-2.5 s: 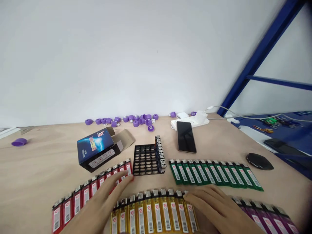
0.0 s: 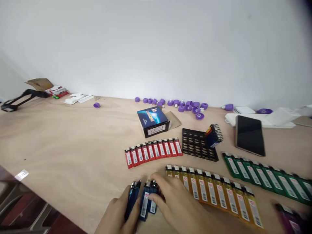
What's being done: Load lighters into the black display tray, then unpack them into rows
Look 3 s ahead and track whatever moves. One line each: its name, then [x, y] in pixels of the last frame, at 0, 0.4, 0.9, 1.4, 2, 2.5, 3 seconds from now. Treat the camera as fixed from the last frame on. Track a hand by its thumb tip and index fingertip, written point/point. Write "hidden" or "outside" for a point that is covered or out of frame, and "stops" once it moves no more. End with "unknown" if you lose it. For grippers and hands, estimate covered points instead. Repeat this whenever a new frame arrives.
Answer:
blue lighter: [154, 198] [146, 199] stops
blue lighter: [145, 201] [140, 198] stops
blue lighter: [135, 198] [133, 200] [126, 190] [129, 201] [131, 198] stops
blue lighter: [130, 200] [128, 201] [120, 192] [123, 202] [125, 198] [118, 195] [121, 198]
left hand: [144, 200]/[145, 198] [137, 197]/[137, 205] [127, 185]/[127, 191] [128, 195]/[132, 193] [129, 192]/[132, 196] [121, 191]/[119, 197] [119, 192]/[117, 203]
right hand: [154, 194]/[149, 188] [147, 192]/[141, 181] [151, 212]/[146, 189] [152, 219]/[149, 188] [154, 218]/[148, 187] unknown

